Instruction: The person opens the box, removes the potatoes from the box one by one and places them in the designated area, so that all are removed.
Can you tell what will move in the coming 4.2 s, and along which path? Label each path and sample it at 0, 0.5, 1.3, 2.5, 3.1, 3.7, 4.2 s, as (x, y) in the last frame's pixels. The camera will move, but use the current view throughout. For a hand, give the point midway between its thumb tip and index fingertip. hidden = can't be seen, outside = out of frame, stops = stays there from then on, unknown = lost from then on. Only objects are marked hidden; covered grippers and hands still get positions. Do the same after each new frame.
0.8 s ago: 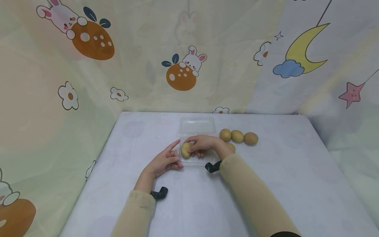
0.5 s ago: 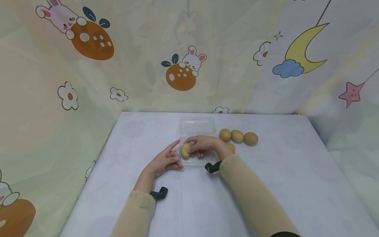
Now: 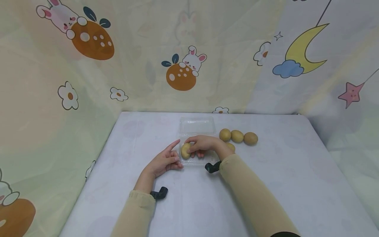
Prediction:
yellow potato: (187, 151) (187, 151) (190, 145) (232, 142) (242, 149) stops
right hand: (186, 150) (186, 150) (190, 145) (234, 140) (245, 147) stops

